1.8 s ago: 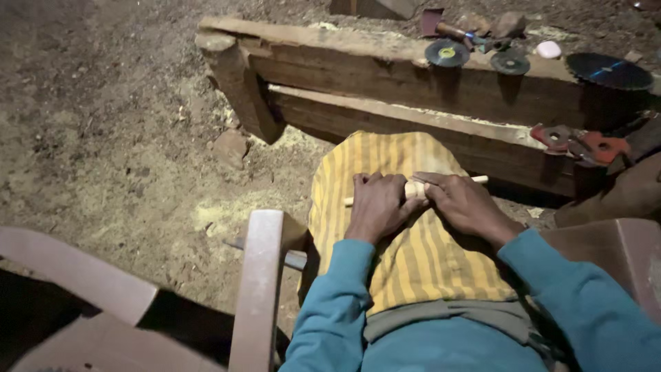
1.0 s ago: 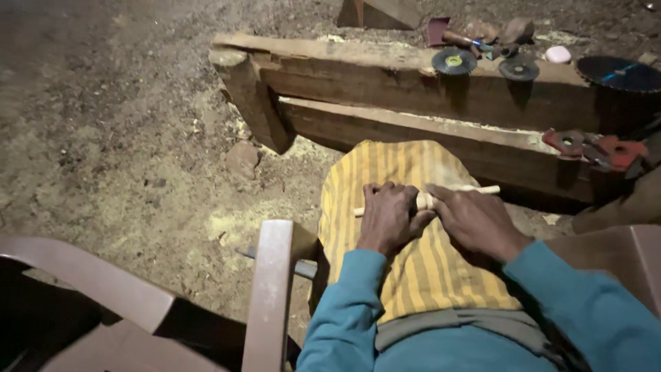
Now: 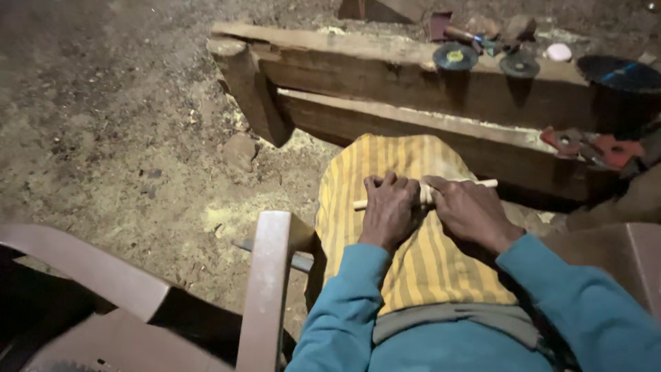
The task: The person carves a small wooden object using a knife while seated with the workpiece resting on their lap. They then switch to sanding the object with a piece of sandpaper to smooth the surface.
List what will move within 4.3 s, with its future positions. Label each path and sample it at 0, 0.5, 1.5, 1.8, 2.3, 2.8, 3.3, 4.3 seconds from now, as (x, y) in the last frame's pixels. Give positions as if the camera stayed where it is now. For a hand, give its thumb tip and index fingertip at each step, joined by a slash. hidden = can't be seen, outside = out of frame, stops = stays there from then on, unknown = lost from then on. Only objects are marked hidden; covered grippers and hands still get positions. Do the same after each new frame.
right hand: (436, 192)/(426, 179) (445, 202)/(433, 183) (438, 188)/(426, 175) (440, 186)/(428, 176) (439, 194)/(431, 177) (448, 202)/(440, 188) (439, 189)/(428, 181) (443, 189)/(431, 175)

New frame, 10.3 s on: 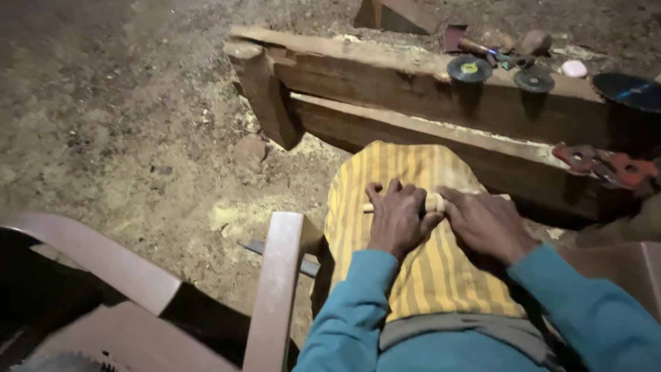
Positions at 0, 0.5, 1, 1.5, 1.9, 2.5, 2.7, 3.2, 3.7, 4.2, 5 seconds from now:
folded piece of sandpaper: (439, 193) (440, 197) (467, 174) (509, 163) (483, 173) (454, 193) (458, 197) (456, 195) (455, 199) (452, 192) (453, 198)
right hand: (447, 204)/(440, 187) (454, 207)/(444, 194) (486, 176)/(472, 175) (524, 157)/(506, 157) (492, 169)/(486, 170) (450, 193)/(457, 191) (449, 198)/(456, 204) (450, 196)/(455, 195) (449, 199)/(454, 199) (446, 192)/(452, 194) (445, 199)/(453, 201)

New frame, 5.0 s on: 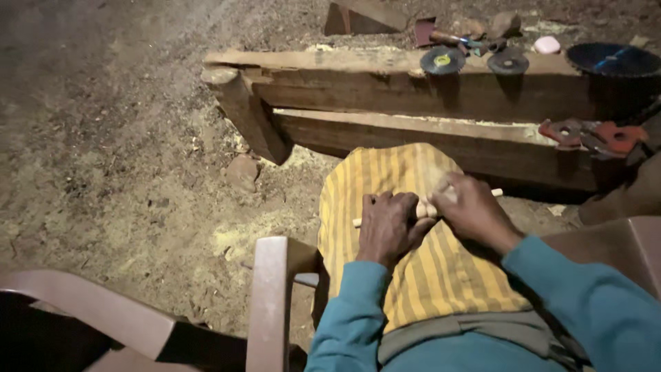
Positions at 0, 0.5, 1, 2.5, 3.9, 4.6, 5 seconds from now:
left hand: (437, 220)/(414, 213) (435, 213)/(411, 198) (439, 213)/(412, 209) stops

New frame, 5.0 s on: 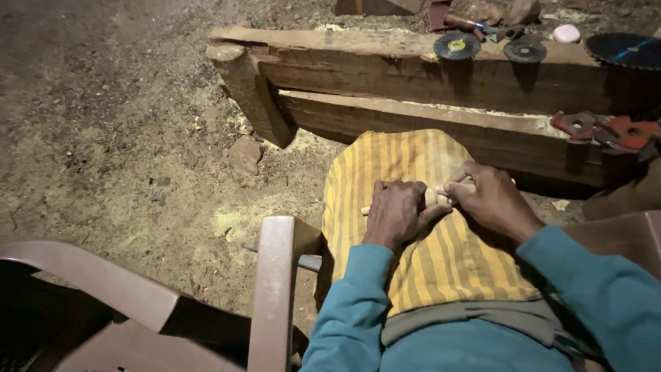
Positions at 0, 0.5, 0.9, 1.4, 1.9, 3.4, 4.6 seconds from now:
turned wooden spindle: (436, 196) (436, 199) (436, 200) (434, 194) (436, 197) (388, 137) (405, 142)
folded piece of sandpaper: (454, 184) (448, 181) (449, 183) (453, 183) (450, 179) (516, 122) (482, 145)
left hand: (451, 211)/(422, 203) (448, 214)/(425, 207) (449, 213)/(425, 204) (448, 202)/(422, 194) (450, 210)/(420, 194) (371, 139)/(395, 145) (399, 155)/(407, 156)
right hand: (450, 186)/(456, 187) (437, 184)/(446, 180) (440, 186)/(448, 184) (444, 184)/(452, 182) (439, 180)/(448, 180) (520, 131)/(514, 129) (495, 149)/(485, 152)

